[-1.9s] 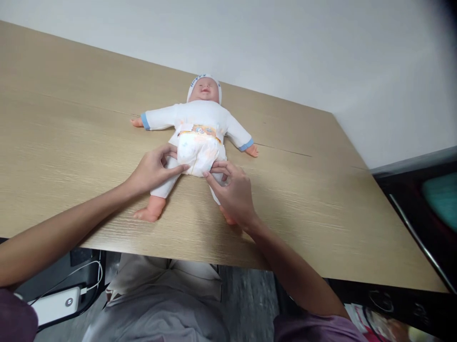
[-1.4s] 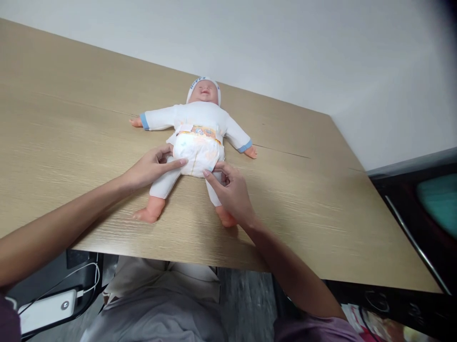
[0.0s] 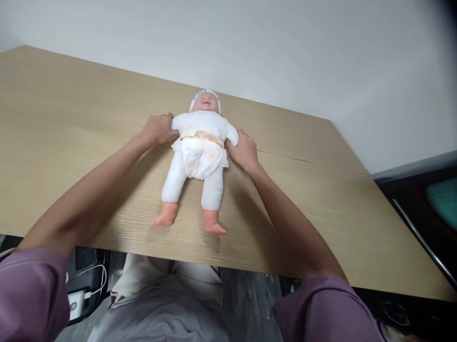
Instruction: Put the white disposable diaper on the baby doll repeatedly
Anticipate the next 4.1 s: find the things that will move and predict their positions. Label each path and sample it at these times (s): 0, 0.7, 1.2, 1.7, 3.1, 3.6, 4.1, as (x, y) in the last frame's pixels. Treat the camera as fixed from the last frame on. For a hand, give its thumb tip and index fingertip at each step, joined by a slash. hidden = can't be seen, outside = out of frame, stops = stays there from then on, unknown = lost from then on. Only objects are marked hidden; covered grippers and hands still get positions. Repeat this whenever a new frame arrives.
baby doll in white outfit: (202, 136) outside (194, 332) outside (184, 329) outside outside
white disposable diaper: (201, 157) outside (216, 331) outside hidden hidden (209, 308)
left hand: (179, 134)/(172, 124) outside outside/(137, 325) outside/(214, 341) outside/(253, 330) outside outside
right hand: (224, 137)/(228, 137) (234, 303)/(212, 281) (208, 274)/(202, 256) (217, 301)/(211, 285) unknown

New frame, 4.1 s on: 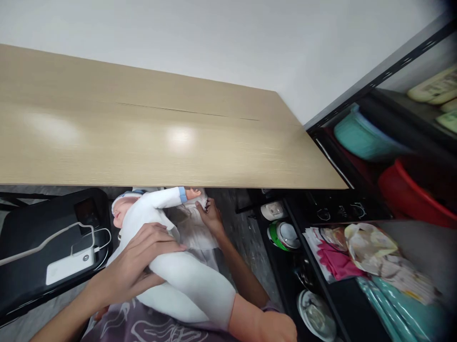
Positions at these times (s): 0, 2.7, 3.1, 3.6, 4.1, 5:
baby doll in white outfit: (154, 252) (155, 253) (157, 255) (157, 255) (164, 265) (180, 147)
white disposable diaper: (196, 231) hidden (184, 193) stops
left hand: (171, 274)/(184, 249) (196, 283)/(204, 259) (197, 285)/(208, 263) (128, 262)/(128, 247) (123, 256)/(111, 239) (150, 136)/(138, 135)

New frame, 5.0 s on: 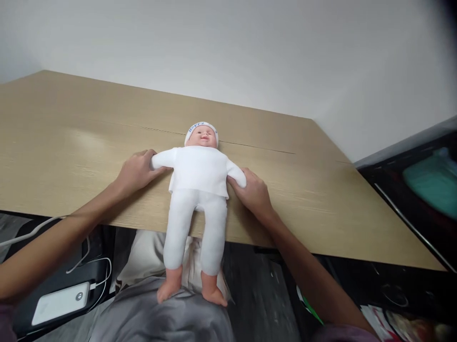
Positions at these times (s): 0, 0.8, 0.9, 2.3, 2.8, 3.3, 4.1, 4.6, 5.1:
baby doll in white outfit: (200, 181) (197, 132) (198, 130) (197, 125) stops
white disposable diaper: (201, 254) (201, 254) (201, 254) (201, 254) (203, 272) outside (184, 282) (189, 280) (185, 254)
left hand: (169, 167)/(156, 163) (175, 126)/(164, 121) (176, 125)/(166, 119) unknown
right hand: (229, 175)/(234, 177) (219, 131)/(226, 133) (220, 130)/(227, 131) unknown

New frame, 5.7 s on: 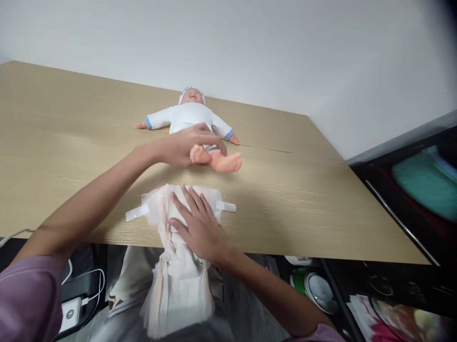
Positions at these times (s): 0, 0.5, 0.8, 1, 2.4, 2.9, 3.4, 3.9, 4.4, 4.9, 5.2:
baby doll in white outfit: (191, 123) (188, 118) (188, 118) (187, 118) (187, 139) stops
white disposable diaper: (182, 255) (181, 170) (182, 159) (181, 162) (184, 166) (189, 132) (188, 152) (188, 158) (188, 159) (187, 158) (188, 151)
left hand: (207, 160)/(222, 158) (218, 129)/(225, 113) (213, 134)/(218, 117) (206, 145)/(213, 129) (170, 178)/(170, 174) (181, 110)/(175, 119) (177, 125)/(169, 135) (215, 147)/(210, 139) (211, 156)/(210, 139) (210, 155)/(211, 130) (182, 130)/(181, 119)
right hand: (171, 220)/(171, 195) (175, 154)/(176, 144) (180, 142)/(182, 145) unknown

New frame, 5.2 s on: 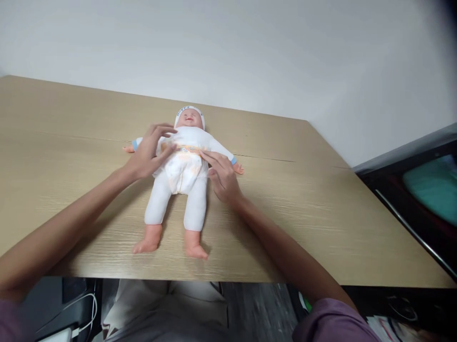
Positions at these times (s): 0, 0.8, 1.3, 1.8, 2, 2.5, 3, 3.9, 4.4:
white disposable diaper: (184, 170) (177, 178) (181, 173) (176, 172) (172, 174) (182, 172) stops
left hand: (177, 148)/(177, 135) (151, 152)/(142, 160) (170, 136)/(167, 141) unknown
right hand: (209, 169)/(197, 154) (162, 161)/(159, 144) (167, 147)/(164, 130) (187, 144)/(173, 135) (186, 173)/(177, 173) (187, 195)/(190, 195) (185, 198)/(185, 194) (186, 192)/(192, 194) (191, 189)/(195, 192)

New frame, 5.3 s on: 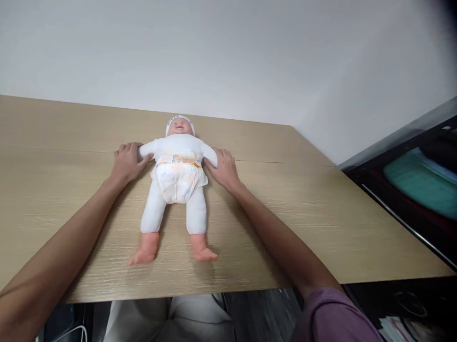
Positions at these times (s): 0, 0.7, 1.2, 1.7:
baby doll in white outfit: (178, 161) (196, 178) outside outside
white disposable diaper: (177, 181) (203, 201) outside outside
left hand: (152, 155)/(144, 148) (159, 177)/(144, 176) unknown
right hand: (207, 159)/(212, 150) (216, 165)/(213, 160) (242, 335)/(220, 304) (209, 305)/(198, 287)

